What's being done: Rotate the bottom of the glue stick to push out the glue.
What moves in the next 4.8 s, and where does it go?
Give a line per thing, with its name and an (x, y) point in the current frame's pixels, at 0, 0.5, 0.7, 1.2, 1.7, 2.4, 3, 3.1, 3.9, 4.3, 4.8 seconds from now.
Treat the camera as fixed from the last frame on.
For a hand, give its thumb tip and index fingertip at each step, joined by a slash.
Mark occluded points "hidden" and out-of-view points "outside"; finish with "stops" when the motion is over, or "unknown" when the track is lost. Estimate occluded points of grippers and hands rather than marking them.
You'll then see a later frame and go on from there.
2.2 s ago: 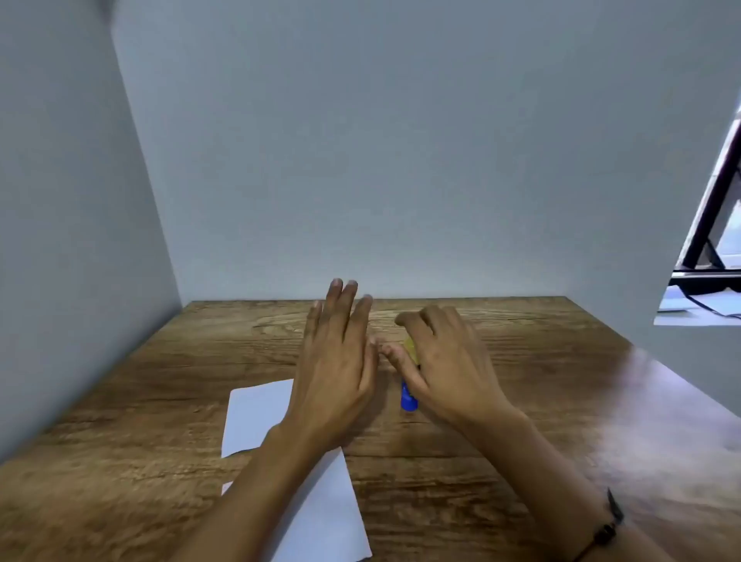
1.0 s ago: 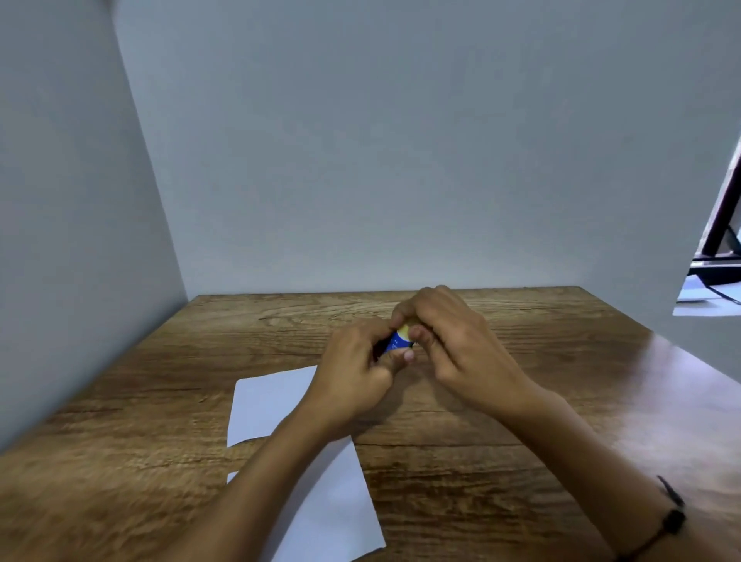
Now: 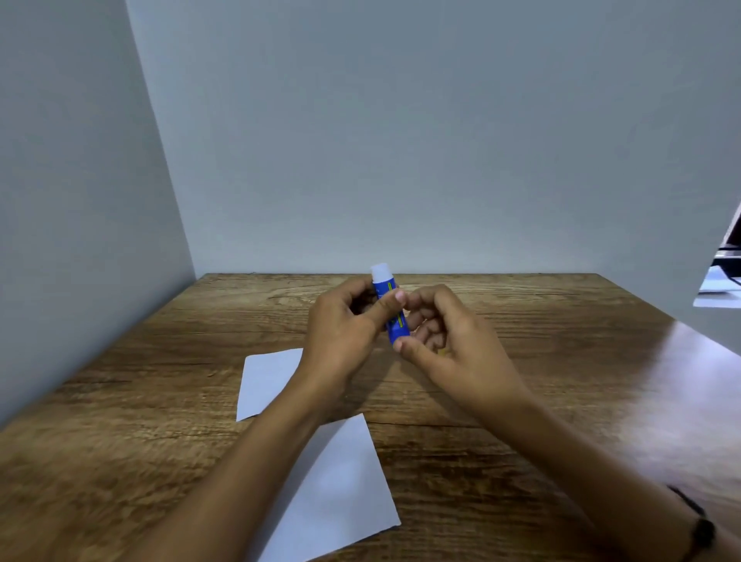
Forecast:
right hand: (392, 338)/(397, 308) (406, 330)/(397, 322) (387, 343)/(387, 323) (382, 349)/(387, 329) (386, 345)/(387, 336) (388, 335)/(385, 340) (394, 335)/(382, 338) (397, 334)/(382, 342) (398, 321)/(382, 341) (394, 322)/(378, 339) (387, 339)/(384, 339)

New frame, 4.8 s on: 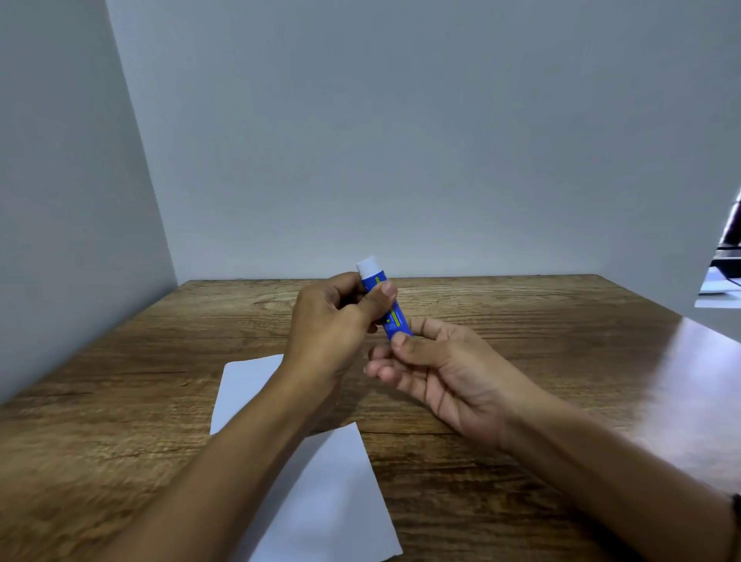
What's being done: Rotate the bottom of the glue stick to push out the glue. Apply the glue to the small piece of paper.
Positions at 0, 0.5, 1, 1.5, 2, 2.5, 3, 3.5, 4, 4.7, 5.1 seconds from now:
blue glue stick: (384, 300) (384, 300) (378, 297) (379, 300) (379, 295) (383, 298) (439, 282) (420, 292) (396, 300) (393, 305) (400, 318)
small white paper: (247, 387) (247, 387) (247, 387) (247, 387) (247, 387) (247, 387) (295, 389) (384, 387) (386, 384) stops
left hand: (391, 281)/(390, 294) (390, 281)/(390, 296) (387, 279)/(389, 293) (388, 284)/(391, 295) (387, 282)/(393, 295) (396, 287)/(406, 296) (279, 369)/(293, 358) (394, 372)/(380, 358) (393, 371)/(369, 368) stops
right hand: (381, 336)/(379, 335) (386, 331)/(379, 338) (394, 309)/(369, 346) (390, 317)/(372, 343) (378, 331)/(376, 336) (392, 325)/(385, 323) (435, 273)/(437, 279) (403, 282)/(408, 289) (381, 296)/(397, 287) (376, 304)/(393, 293) (380, 317)/(395, 306)

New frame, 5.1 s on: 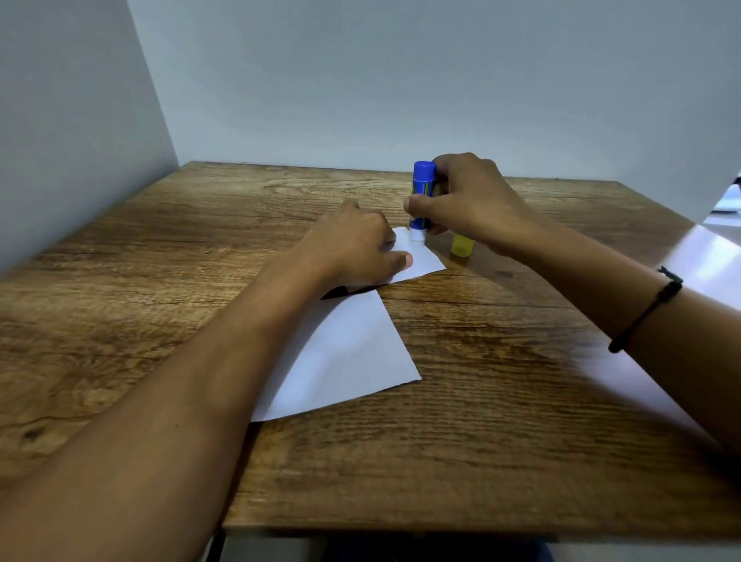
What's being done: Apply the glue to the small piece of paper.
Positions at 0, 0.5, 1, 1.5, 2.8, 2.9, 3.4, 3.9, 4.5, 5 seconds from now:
blue glue stick: (421, 202) (436, 216) (450, 178) (422, 194) (476, 222) (480, 211) (447, 179) (438, 188) (430, 198) (440, 217)
left hand: (408, 251)/(380, 252) (396, 246)/(377, 246) (390, 230)/(401, 211) (418, 258)/(399, 252) (413, 250)/(375, 239) (406, 229)/(385, 213) (417, 253)/(396, 225) (427, 264)/(402, 252) (413, 260)/(404, 249) (410, 257)/(391, 248)
right hand: (402, 198)/(417, 189) (416, 214)/(429, 205) (430, 173)/(444, 167) (405, 189)/(423, 180) (454, 218)/(465, 213) (457, 206)/(470, 201) (427, 172)/(442, 166) (418, 182)/(439, 174) (411, 196)/(431, 185) (417, 212)/(436, 202)

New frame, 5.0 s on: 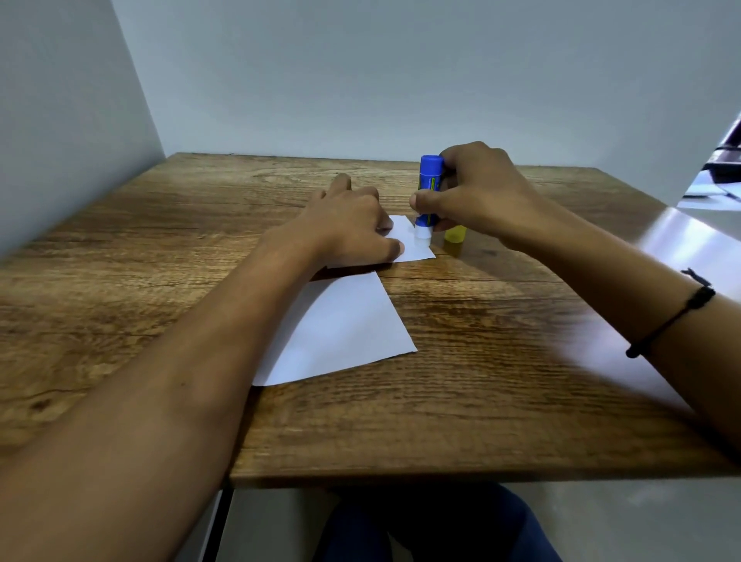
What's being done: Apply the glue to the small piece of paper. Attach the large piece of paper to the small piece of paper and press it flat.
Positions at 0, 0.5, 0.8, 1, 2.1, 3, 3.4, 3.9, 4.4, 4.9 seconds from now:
blue glue stick: (427, 198) (447, 185) (445, 177) (437, 169) (414, 186) (465, 187) (459, 208) (482, 178) (500, 170) (479, 160)
left hand: (399, 239)/(380, 232) (393, 215)/(367, 209) (372, 234)/(394, 227) (401, 229)/(387, 218) (397, 237)/(387, 230) (397, 233)/(371, 235) (403, 237)/(364, 230) (407, 238)/(370, 232) stops
right hand: (405, 194)/(423, 184) (425, 178)/(442, 170) (425, 171)/(442, 163) (417, 164)/(435, 154) (393, 185)/(411, 175) (448, 184)/(463, 159) (485, 195)/(491, 194) (477, 207)/(480, 194) (515, 174)/(518, 164) (486, 145)/(484, 131)

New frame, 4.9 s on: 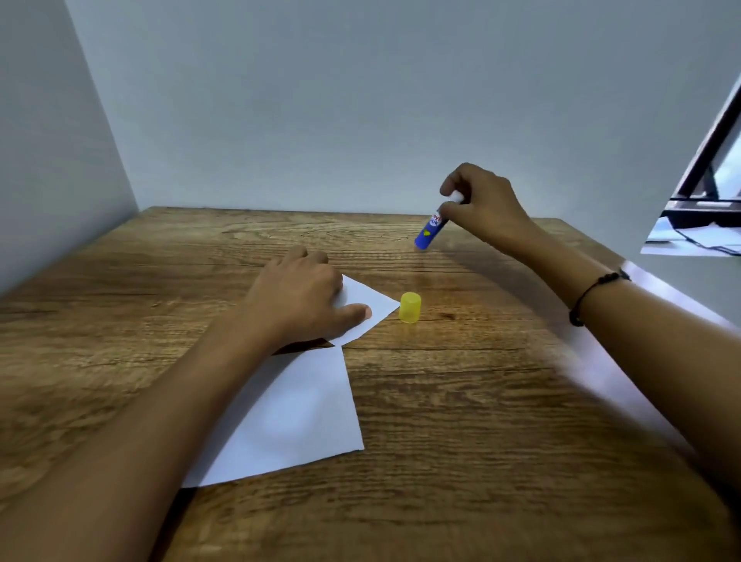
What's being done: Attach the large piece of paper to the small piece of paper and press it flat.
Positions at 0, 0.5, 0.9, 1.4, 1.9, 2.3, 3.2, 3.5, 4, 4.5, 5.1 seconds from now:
blue glue stick: (439, 221) (433, 277) (435, 281) (413, 287) stops
small white paper: (360, 307) (358, 311) (354, 312) (333, 324) (293, 328) (285, 340) (256, 423) (255, 429) stops
large white paper: (284, 413) (284, 413) (284, 413) (284, 413) (295, 417) (309, 431) (307, 322) (269, 336) (289, 340) (288, 353) (282, 366)
left hand: (369, 305)/(333, 296) (367, 303)/(331, 298) (366, 301)/(325, 293) (334, 289)/(303, 288) (291, 311)/(310, 296) (281, 329)/(292, 311) (228, 336)/(243, 343) (192, 303)/(181, 331) (162, 340)/(189, 334) (174, 351)/(201, 332) (229, 376)/(243, 326)
right hand: (445, 208)/(442, 194) (429, 257)/(416, 221) (427, 266)/(424, 250) (377, 246)/(374, 236) (304, 399)/(314, 358) (317, 416)/(298, 379) (339, 262)/(327, 260) (304, 272)/(301, 270) (319, 298)/(325, 302) (315, 313)/(322, 321) (317, 320)/(337, 320)

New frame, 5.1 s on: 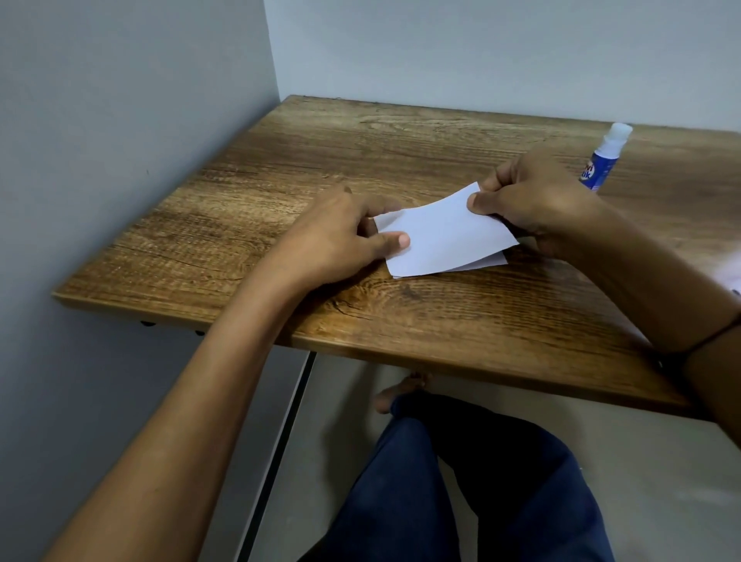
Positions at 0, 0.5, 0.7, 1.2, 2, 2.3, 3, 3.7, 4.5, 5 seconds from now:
large white paper: (443, 234) (441, 239) (440, 239) (441, 221) (434, 233) (441, 235) (441, 230) (446, 227) (450, 218) (419, 191)
left hand: (411, 232)/(415, 197) (414, 249)/(407, 210) (414, 246)/(405, 207) (413, 244)/(397, 224) (429, 225)/(407, 202) (446, 201)/(440, 178) (440, 187)/(437, 178) (450, 140)/(441, 158) (439, 139)/(437, 150) (420, 111)/(408, 132)
right hand: (467, 204)/(481, 209) (472, 190)/(478, 187) (484, 180)/(487, 177) (385, 257)/(384, 199) (429, 205)/(467, 188) (445, 195)/(457, 190) (444, 190)/(461, 193) (446, 161)/(462, 179) (452, 141)/(464, 169) (453, 153)/(456, 169)

